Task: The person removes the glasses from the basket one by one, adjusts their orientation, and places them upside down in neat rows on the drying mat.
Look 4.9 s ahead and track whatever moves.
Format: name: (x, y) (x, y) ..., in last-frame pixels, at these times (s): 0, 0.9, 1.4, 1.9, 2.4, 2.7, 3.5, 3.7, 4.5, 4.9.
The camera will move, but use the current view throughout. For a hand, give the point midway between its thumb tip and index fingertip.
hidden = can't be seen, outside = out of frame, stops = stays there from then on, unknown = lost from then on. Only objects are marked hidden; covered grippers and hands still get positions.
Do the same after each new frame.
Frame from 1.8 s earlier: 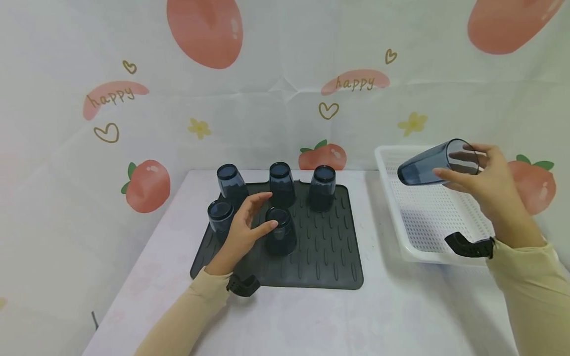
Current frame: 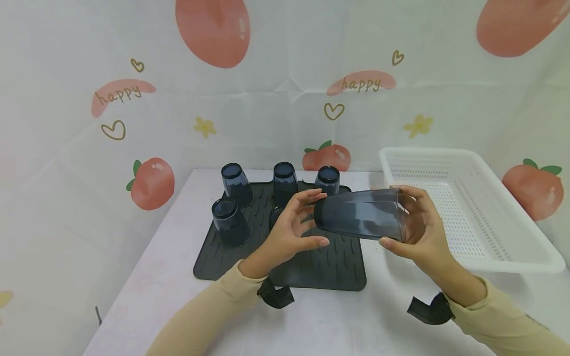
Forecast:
blue translucent drinking glass: (361, 214) (346, 224) (343, 225) (341, 225) (333, 226) (323, 221) (329, 220) (332, 224) (333, 229) (334, 231)
left hand: (320, 214) (327, 226) (322, 226) (314, 223) (312, 216) (310, 210) (330, 208) (336, 213) (339, 217) (340, 218)
right hand: (385, 216) (367, 226) (364, 226) (359, 228) (348, 239) (346, 253) (351, 284) stops

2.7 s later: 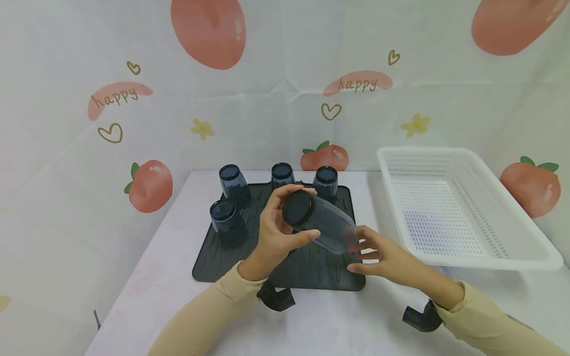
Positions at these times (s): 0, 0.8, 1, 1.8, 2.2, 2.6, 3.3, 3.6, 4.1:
blue translucent drinking glass: (321, 221) (328, 220) (331, 224) (332, 229) stops
left hand: (308, 210) (328, 208) (334, 213) (337, 217) stops
right hand: (345, 253) (350, 284) stops

